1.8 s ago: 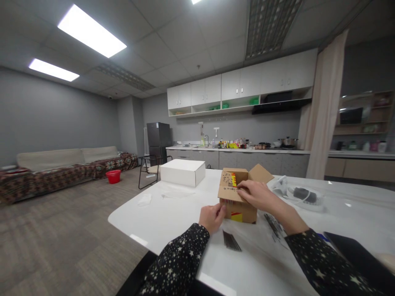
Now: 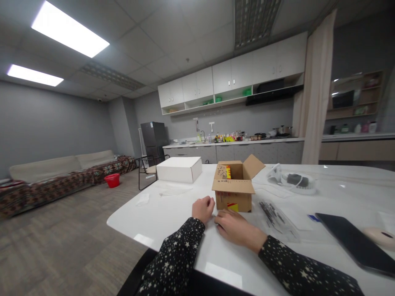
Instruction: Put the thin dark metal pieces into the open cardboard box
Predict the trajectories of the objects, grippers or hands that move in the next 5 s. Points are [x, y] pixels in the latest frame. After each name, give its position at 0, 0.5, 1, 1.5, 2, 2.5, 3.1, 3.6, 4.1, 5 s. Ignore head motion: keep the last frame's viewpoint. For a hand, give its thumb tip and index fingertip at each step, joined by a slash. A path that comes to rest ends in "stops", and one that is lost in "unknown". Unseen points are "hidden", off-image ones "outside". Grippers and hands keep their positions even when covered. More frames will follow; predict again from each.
thin dark metal piece: hidden hidden [215, 216] [223, 204] [225, 194] [231, 168] [228, 171] stops
right hand: [221, 224]/[219, 228] [222, 222]/[218, 225] [225, 217]/[217, 218] [226, 207]/[221, 206] [226, 198]/[224, 193] [231, 168]/[232, 165] [229, 172]/[227, 169] [229, 172]/[227, 171] stops

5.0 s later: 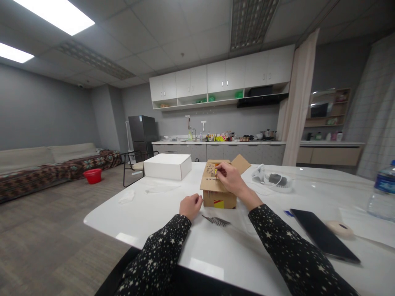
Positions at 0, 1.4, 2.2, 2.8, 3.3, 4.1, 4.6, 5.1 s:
right hand: [218, 172]/[215, 171] [212, 201]/[209, 204] [219, 226]/[222, 224] [224, 224]/[224, 227] [217, 206]/[218, 214] [219, 202]/[215, 210] [213, 216]/[215, 217] [214, 225]/[215, 227]

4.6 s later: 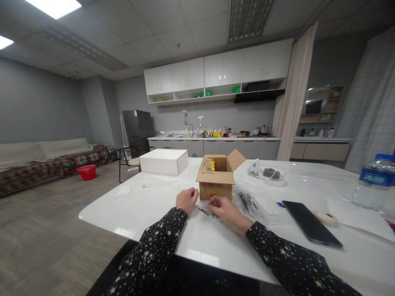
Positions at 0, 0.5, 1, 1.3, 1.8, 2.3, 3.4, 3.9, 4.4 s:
thin dark metal piece: hidden hidden hidden hidden [208, 205] [208, 206] [202, 184] [210, 164] [211, 165]
right hand: [207, 207]/[210, 208] [208, 216]/[209, 218] [212, 212]/[211, 214] [213, 208]/[211, 207] [212, 207]/[209, 207] [212, 209]/[208, 208] [200, 189]/[201, 192] [209, 163]/[210, 165] [211, 165]/[211, 166]

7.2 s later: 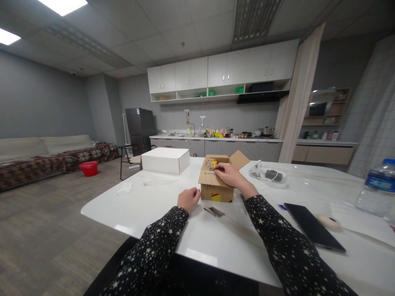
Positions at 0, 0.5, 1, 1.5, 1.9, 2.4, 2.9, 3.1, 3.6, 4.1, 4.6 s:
left hand: [199, 190]/[196, 199] [198, 191]/[196, 199] [198, 191]/[196, 199] [198, 191]/[196, 200] [199, 191]/[196, 200] [199, 191]/[196, 200] [199, 191]/[197, 200] [199, 191]/[197, 200] [199, 191]/[197, 200] [200, 192]/[197, 200] [205, 201]/[207, 198]
right hand: [215, 171]/[213, 171] [214, 165]/[213, 168] [209, 213]/[211, 217] [212, 214]/[212, 216] [212, 215]/[212, 218] [214, 213]/[213, 215] [215, 215]/[214, 218] [215, 214]/[214, 217] [218, 216]/[215, 219] [215, 211]/[214, 214] [219, 205]/[219, 206]

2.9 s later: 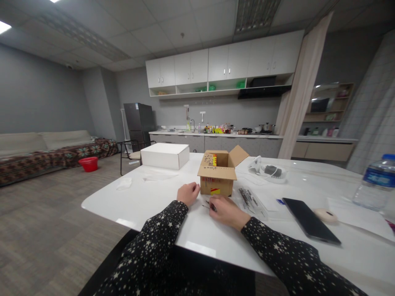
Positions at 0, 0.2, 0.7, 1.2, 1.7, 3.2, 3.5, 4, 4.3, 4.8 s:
thin dark metal piece: hidden [208, 201] [208, 202] [207, 201] [211, 195] [210, 192] [215, 189] [220, 170] [218, 162] [218, 161]
left hand: [198, 185]/[196, 194] [198, 185]/[196, 194] [198, 185]/[196, 194] [199, 186]/[196, 194] [204, 195]/[206, 192] [207, 194]/[208, 192] [205, 191]/[205, 192] [203, 192]/[201, 196] stops
right hand: [214, 208]/[213, 211] [214, 207]/[213, 210] [216, 210]/[214, 212] [213, 204]/[213, 207] [218, 199]/[217, 200] [213, 191]/[213, 193] [216, 189]/[216, 192] [221, 171]/[223, 173] [221, 161]/[222, 163] [220, 161]/[221, 164]

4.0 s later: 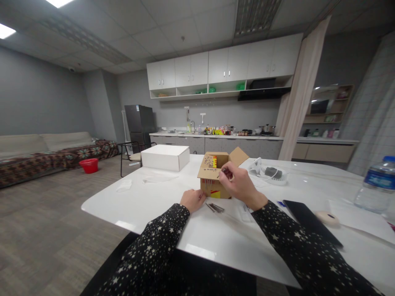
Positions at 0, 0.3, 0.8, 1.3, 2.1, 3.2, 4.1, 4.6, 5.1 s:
thin dark metal piece: [220, 173] [218, 164] [218, 164] [218, 165] [216, 163] [217, 164] [218, 164] [218, 164] [217, 167]
right hand: [221, 173]/[223, 176] [221, 163]/[222, 165] [220, 163]/[221, 166] [220, 164]/[220, 166] [217, 165]/[215, 154] [222, 165]/[214, 160] [222, 165]/[214, 162] [223, 164]/[215, 163] [221, 168]/[215, 171]

